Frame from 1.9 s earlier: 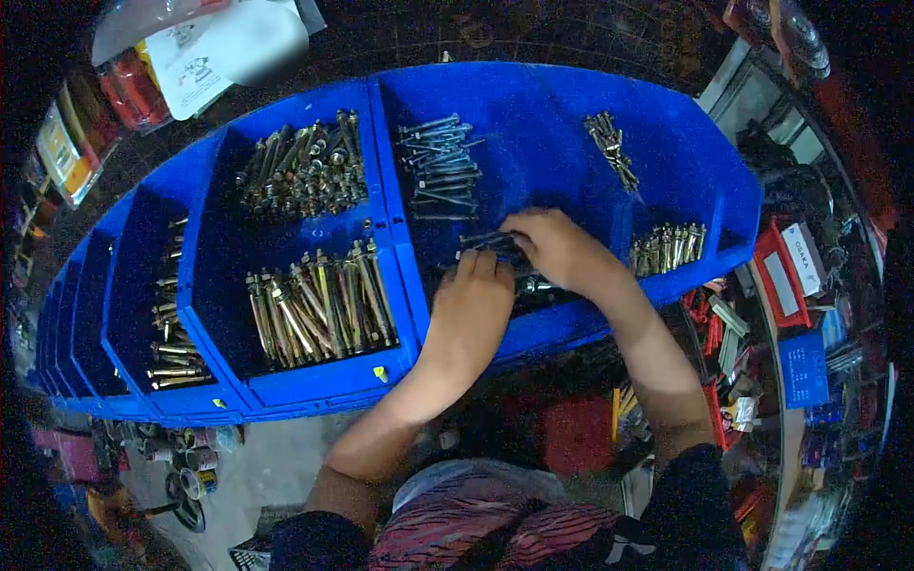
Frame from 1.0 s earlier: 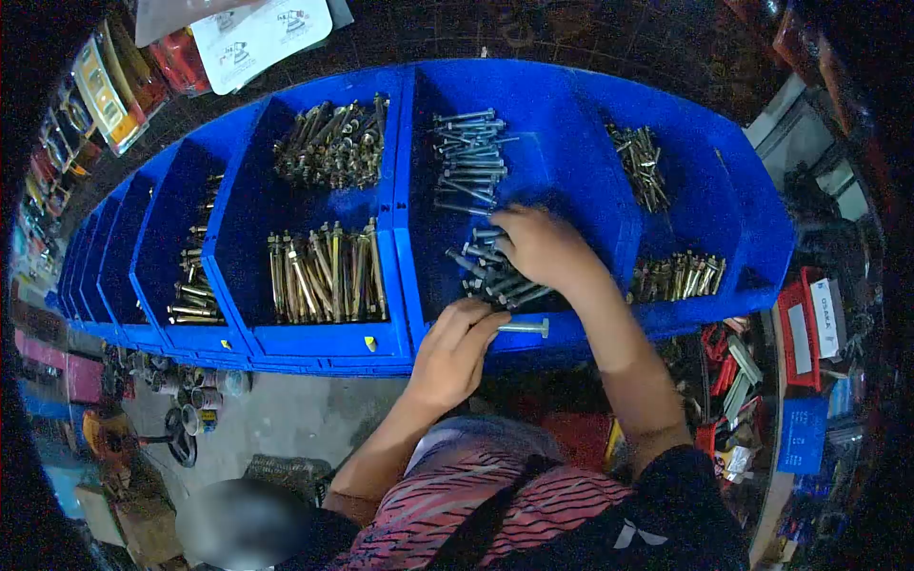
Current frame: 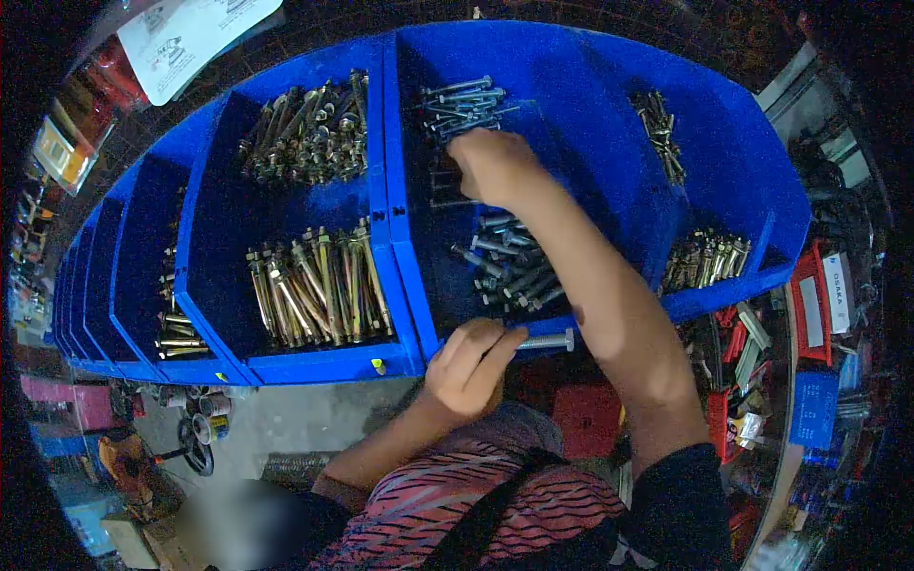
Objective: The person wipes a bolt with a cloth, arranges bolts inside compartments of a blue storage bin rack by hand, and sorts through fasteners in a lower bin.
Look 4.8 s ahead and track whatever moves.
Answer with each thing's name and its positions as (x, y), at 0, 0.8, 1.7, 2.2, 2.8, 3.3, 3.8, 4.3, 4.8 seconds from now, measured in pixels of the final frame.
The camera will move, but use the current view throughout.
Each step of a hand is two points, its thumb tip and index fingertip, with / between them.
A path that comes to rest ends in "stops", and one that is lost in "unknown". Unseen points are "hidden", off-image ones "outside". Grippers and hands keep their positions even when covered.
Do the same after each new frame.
right hand: (472, 181)/(468, 168) (501, 201)/(507, 166) (489, 137)/(482, 129) (474, 135)/(470, 126) (475, 201)/(473, 182) (484, 150)/(471, 131) (492, 139)/(497, 134) (478, 135)/(493, 133) (486, 148)/(490, 152)

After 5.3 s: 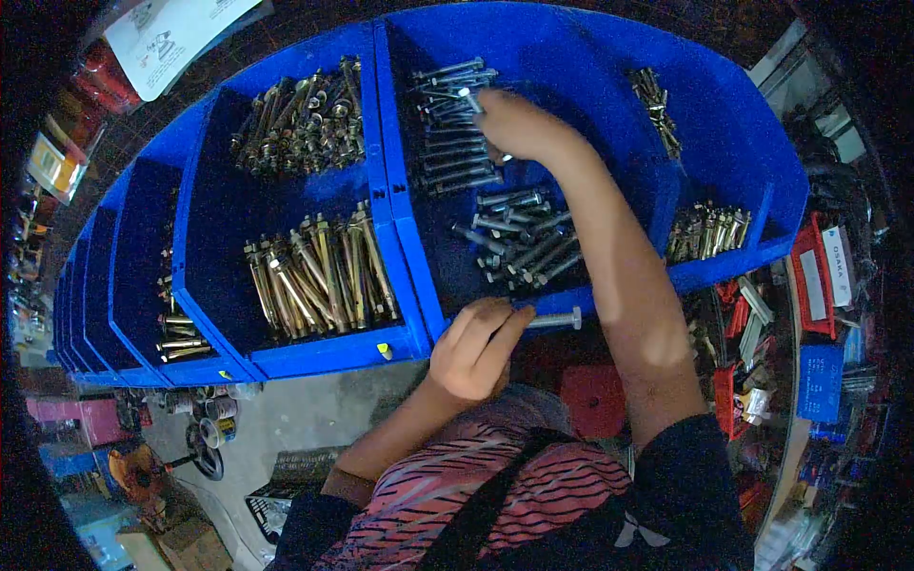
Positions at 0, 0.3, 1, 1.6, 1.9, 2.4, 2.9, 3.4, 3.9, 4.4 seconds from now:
silver hex bolt: (474, 104) (434, 154) hidden hidden hidden hidden hidden hidden hidden hidden
right hand: (483, 128)/(481, 125) (445, 176)/(444, 171) (473, 91)/(484, 109) (465, 99)/(481, 106) (467, 101)/(483, 110) (471, 101)/(484, 115) (469, 87)/(481, 99) (477, 87)/(491, 101) (472, 90)/(481, 101) (473, 95)/(482, 106)

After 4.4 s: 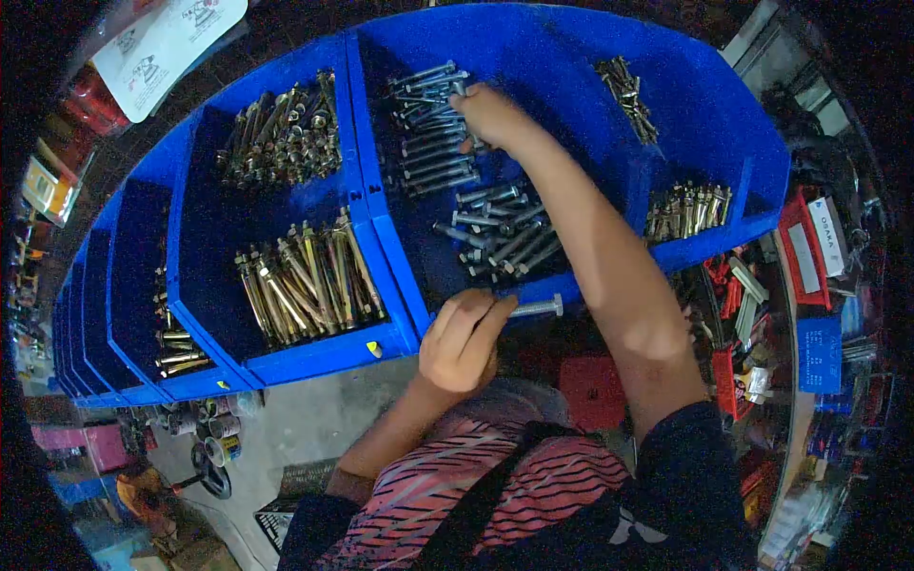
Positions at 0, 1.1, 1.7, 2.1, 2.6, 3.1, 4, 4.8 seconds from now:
silver hex bolt: (460, 91) hidden (448, 122) (448, 121) (447, 122) (439, 119) (444, 127) (437, 131)
right hand: (445, 97)/(455, 107) (458, 121)/(456, 116) (447, 135)/(452, 126) (450, 135)/(447, 115) (457, 136)/(444, 117) (442, 136)/(433, 110) (450, 143)/(444, 125) (437, 154)/(439, 130)

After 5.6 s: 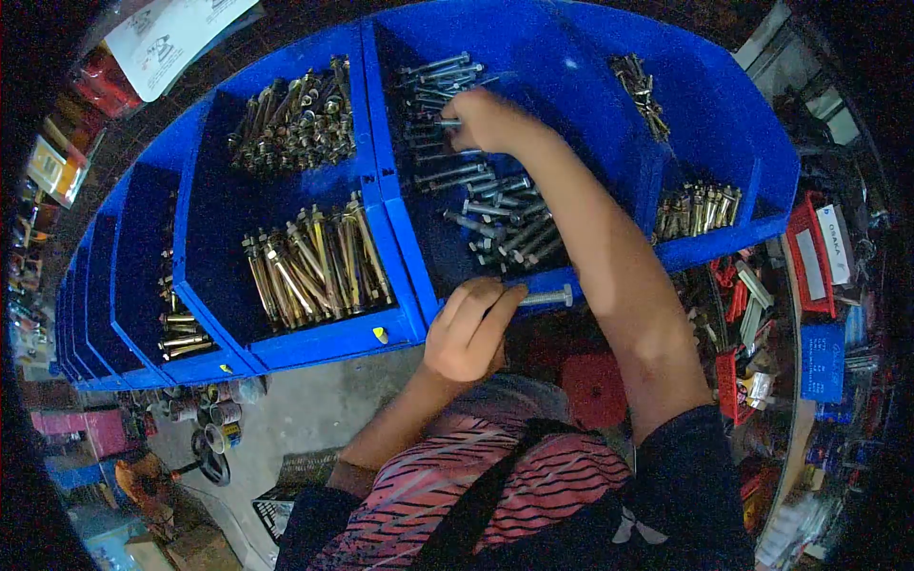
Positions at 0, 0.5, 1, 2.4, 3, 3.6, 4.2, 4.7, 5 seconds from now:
large silver hex bolt: (544, 298) (545, 298) (545, 298) (544, 297) (546, 297) (512, 291) (474, 107) (465, 126) hidden
silver hex bolt: (448, 123) (445, 127) (443, 150) hidden hidden hidden hidden hidden hidden
left hand: (499, 320)/(514, 286) (499, 320)/(514, 286) (498, 318)/(514, 285) (496, 321)/(514, 286) (499, 322)/(514, 286) (466, 302)/(481, 277) (455, 103)/(445, 98) (441, 124)/(449, 122) (450, 130)/(451, 128)
right hand: (458, 144)/(451, 122) (457, 152)/(456, 130) (452, 171)/(455, 148) (434, 119)/(425, 105) (455, 123)/(439, 106) (455, 72)/(450, 60) (537, 207)/(535, 196) (538, 205)/(543, 196) (539, 205)/(544, 196)

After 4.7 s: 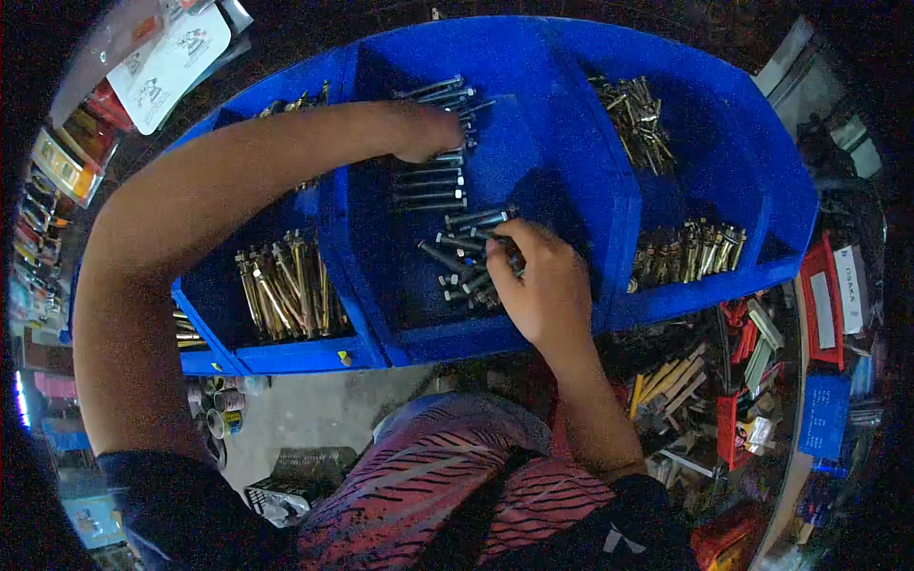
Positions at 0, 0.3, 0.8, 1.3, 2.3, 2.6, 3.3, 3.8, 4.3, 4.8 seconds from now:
silver hex bolt: (493, 236) (492, 235) (495, 237) (480, 198) (446, 158) hidden hidden hidden hidden hidden
silver hex bolt: hidden hidden hidden hidden hidden hidden hidden hidden (499, 241) (535, 221)
left hand: (422, 153)/(432, 151) (431, 159)/(434, 157) (483, 249)/(488, 235) (450, 191)/(454, 178) (414, 157)/(423, 152) (429, 160)/(440, 155) (445, 171)/(474, 177) (435, 180)/(479, 173) (506, 241)/(502, 223) (513, 235)/(527, 226)
right hand: (499, 246)/(507, 236) (501, 246)/(509, 235) (506, 250)/(511, 231) (506, 256)/(505, 235) (501, 260)/(506, 239) (501, 261)/(501, 235) (501, 261)/(505, 235) (506, 256)/(512, 233) (512, 251)/(514, 232) (539, 223)/(550, 198)

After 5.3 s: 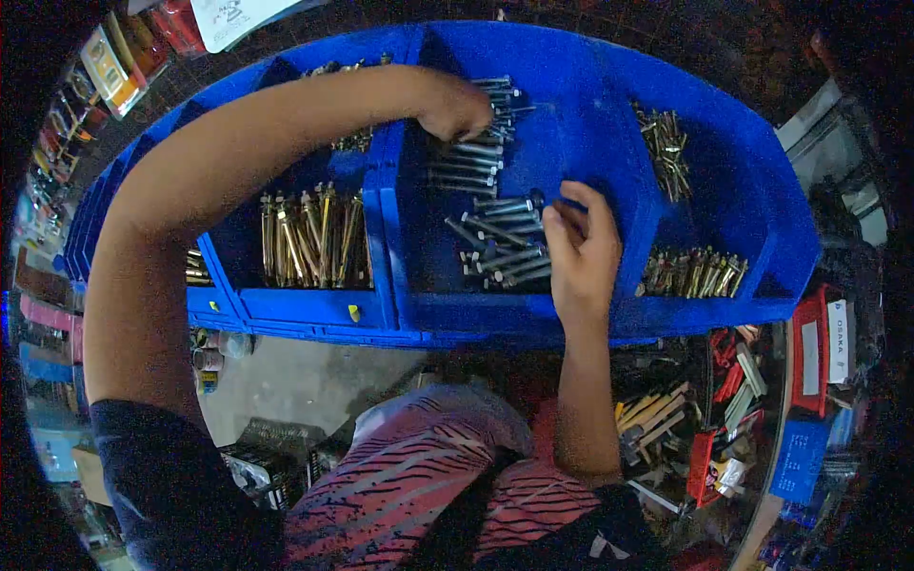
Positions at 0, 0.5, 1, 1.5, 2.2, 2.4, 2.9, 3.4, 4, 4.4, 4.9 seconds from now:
left hand: (451, 140)/(457, 136) (462, 153)/(468, 156) (464, 164)/(472, 151) (472, 163)/(475, 152) (461, 162)/(475, 157) (455, 145)/(467, 145) (457, 171)/(469, 170) (452, 174)/(459, 171) (489, 181)/(500, 174) (493, 182)/(508, 188) (496, 183)/(503, 185)
right hand: (552, 211)/(568, 191) (544, 215)/(555, 197) (538, 220)/(547, 203) (536, 221)/(544, 205) (531, 235)/(538, 203) (529, 234)/(539, 199) (520, 234)/(531, 207) (525, 236)/(532, 212) (531, 234)/(536, 221) stops

